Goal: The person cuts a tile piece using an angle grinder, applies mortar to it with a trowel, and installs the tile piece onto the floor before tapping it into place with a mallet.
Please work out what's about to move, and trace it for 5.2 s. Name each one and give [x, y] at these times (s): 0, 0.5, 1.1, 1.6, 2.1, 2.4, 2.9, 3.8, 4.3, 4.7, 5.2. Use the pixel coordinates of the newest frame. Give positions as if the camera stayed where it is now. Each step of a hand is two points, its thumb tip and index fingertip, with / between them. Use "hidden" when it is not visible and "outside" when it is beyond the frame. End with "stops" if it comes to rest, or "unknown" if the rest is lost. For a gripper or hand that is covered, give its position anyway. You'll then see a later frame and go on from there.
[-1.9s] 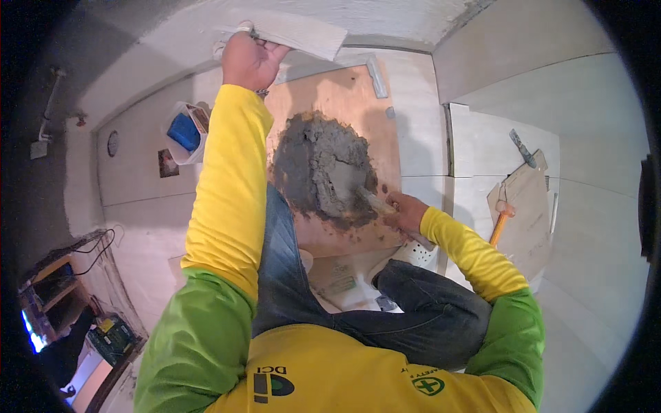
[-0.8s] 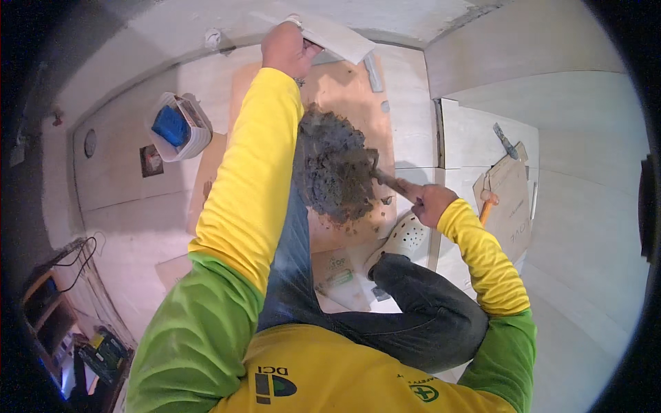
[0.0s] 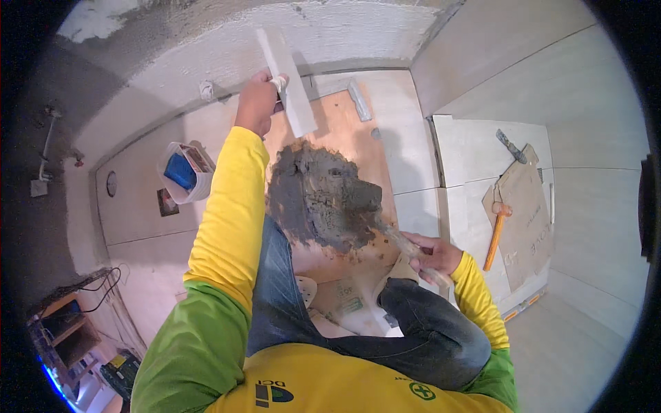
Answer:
narrow white tile strip: [288, 81] [269, 103] [336, 148] [351, 150] [313, 130] [292, 114] [303, 111] [296, 109] [312, 115] [341, 123] [335, 117]
wooden-handled trowel: [380, 224] [371, 227] [386, 157] [380, 157] [381, 169] [391, 178] [381, 202] [372, 222] [393, 175] [375, 153] [396, 163]
left hand: [286, 72]/[287, 71] [267, 96]/[270, 97] [327, 136]/[335, 133] [343, 136]/[348, 133] [301, 116]/[307, 116] [282, 101]/[289, 98] [292, 97]/[297, 94] [286, 96]/[293, 91] [298, 103]/[307, 99] [324, 108]/[334, 106] [317, 99]/[328, 98]
right hand: [410, 259]/[399, 233] [414, 260]/[395, 243] [401, 220]/[400, 182] [391, 211]/[399, 178] [397, 225]/[400, 191] [401, 214]/[407, 187] [405, 235]/[399, 208] [400, 245]/[389, 217] [419, 238]/[414, 198] [389, 209]/[395, 172] [403, 223]/[411, 189]

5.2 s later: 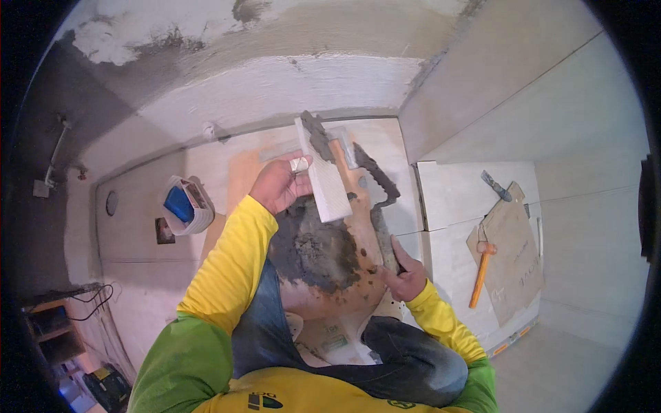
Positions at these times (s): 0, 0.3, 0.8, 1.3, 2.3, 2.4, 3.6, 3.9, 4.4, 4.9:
narrow white tile strip: [322, 170] [342, 181] [291, 149] [289, 150] [289, 151] [292, 152] [305, 159] [297, 157] [302, 158] [291, 153]
wooden-handled trowel: [377, 213] [362, 230] [358, 239] [360, 275] [387, 247] [387, 242] [367, 228] [372, 231] [374, 213] [376, 233]
left hand: [306, 154]/[317, 152] [321, 164]/[333, 161] [269, 139]/[278, 134] [267, 141]/[276, 137] [272, 143]/[281, 138] [274, 143]/[283, 138] [290, 150]/[298, 147] [281, 148]/[290, 144] [294, 155]/[299, 149] [282, 151]/[288, 144]
right hand: [383, 268]/[391, 236] [365, 267]/[374, 240] [377, 279]/[377, 249] [387, 300]/[378, 278] [415, 297]/[406, 261] [414, 293]/[407, 256] [387, 277]/[389, 244] [388, 282]/[389, 255] [397, 262]/[397, 229] [406, 275]/[398, 248]

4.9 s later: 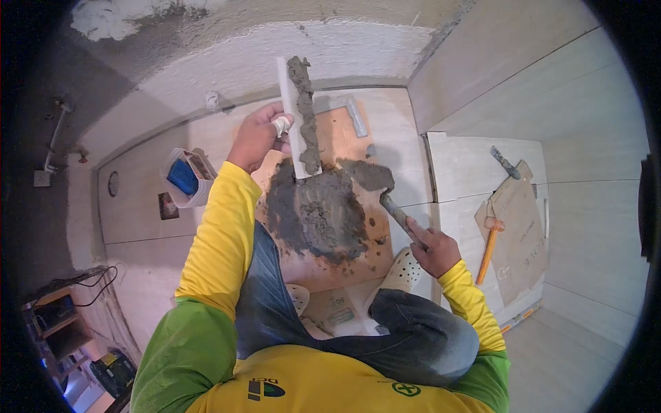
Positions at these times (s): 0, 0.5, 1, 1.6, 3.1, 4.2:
narrow white tile strip: [299, 117] [287, 112] [283, 111] [280, 111] [324, 131] [337, 136]
wooden-handled trowel: [386, 200] [371, 225] [368, 222] [381, 246] [388, 182] [389, 173]
left hand: [290, 114]/[296, 108] [277, 108]/[281, 105] [270, 104]/[276, 100] [265, 106]/[270, 101] [305, 119]/[311, 116] [319, 123]/[329, 121]
right hand: [416, 245]/[409, 217] [408, 255]/[395, 234] [398, 252]/[390, 228] [419, 266]/[402, 249] [413, 230]/[413, 203] [399, 240]/[405, 204]

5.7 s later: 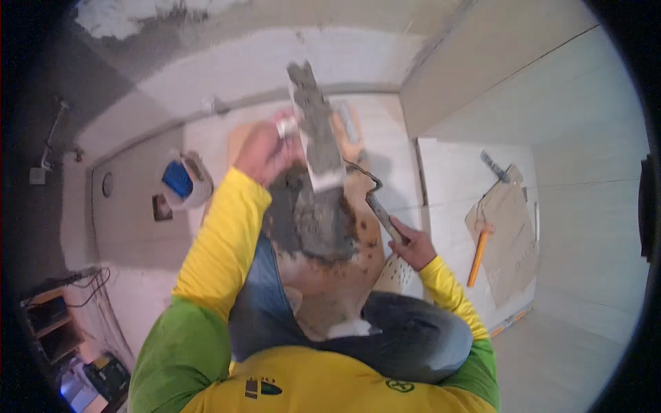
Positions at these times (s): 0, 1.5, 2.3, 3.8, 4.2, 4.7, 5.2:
narrow white tile strip: [317, 126] [357, 151] [331, 139] [292, 118] [283, 116] [274, 114] [287, 117]
wooden-handled trowel: [372, 198] [375, 154] [379, 166] [382, 209] [353, 227] [376, 233] [394, 198]
left hand: [295, 114]/[303, 108] [334, 139]/[346, 135] [314, 128]/[328, 120] [274, 124]/[284, 120] [267, 115]/[273, 109] [258, 112]/[263, 107] [268, 117]/[277, 111]
right hand: [392, 245]/[393, 217] [374, 213]/[384, 184] [404, 228]/[404, 189] [396, 249]/[399, 227] [384, 250]/[372, 232] [418, 254]/[402, 234] [415, 255]/[414, 221]

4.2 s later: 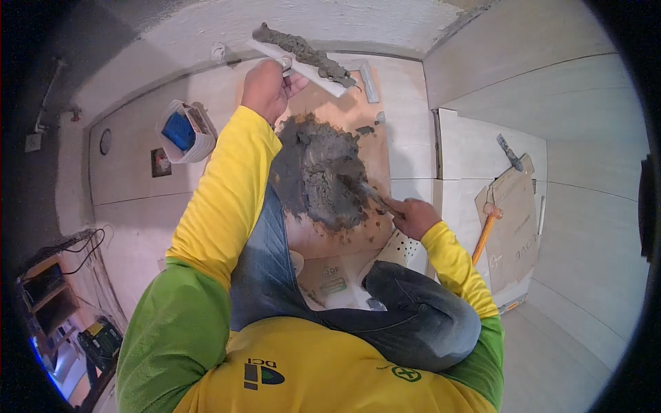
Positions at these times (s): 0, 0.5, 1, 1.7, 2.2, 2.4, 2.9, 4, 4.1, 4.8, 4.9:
narrow white tile strip: [302, 61] [292, 58] [306, 63] [317, 61] [323, 55] [321, 53] [354, 76] [374, 101] [372, 99] [402, 127] [411, 137]
wooden-handled trowel: [367, 189] [391, 198] [418, 163] [419, 157] [405, 153] [384, 191] [358, 211] stops
left hand: [283, 59]/[291, 53] [273, 55]/[280, 50] [284, 62]/[295, 56] [297, 60]/[308, 55] [307, 52]/[314, 51] [305, 51]/[311, 49] [337, 64]/[340, 63] [368, 91]/[368, 89] [366, 90]/[366, 88] [397, 124]/[397, 122] [410, 129]/[409, 130]
right hand: [396, 218]/[385, 196] [431, 226]/[417, 203] [431, 228]/[434, 191] [428, 213]/[436, 184] [417, 213]/[423, 183] [412, 238]/[409, 209] [390, 194]/[393, 185] [407, 156]/[407, 151] [409, 161]/[407, 159] [392, 220]/[392, 208] [392, 232]/[388, 223]

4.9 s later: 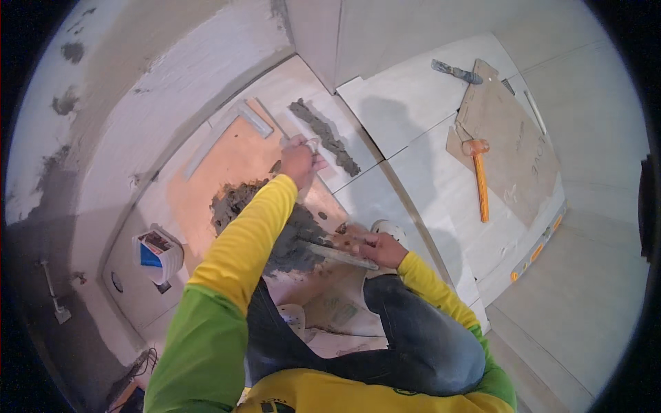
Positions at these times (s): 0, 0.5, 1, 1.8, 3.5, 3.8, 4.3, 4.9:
narrow white tile strip: [321, 141] [349, 134] [352, 131] stops
left hand: [314, 136]/[316, 136] [343, 128]/[343, 127] [346, 127]/[346, 123] [352, 123]/[352, 118] [350, 116]/[349, 109] [348, 117]/[344, 110] [349, 117]/[347, 110] [347, 109]/[339, 101]
right hand: [356, 249]/[353, 238] [378, 262]/[372, 252] [382, 261]/[375, 251] [383, 261]/[376, 250] [388, 254]/[382, 244] [391, 257]/[384, 247] [396, 257]/[388, 247] [390, 255]/[385, 245]

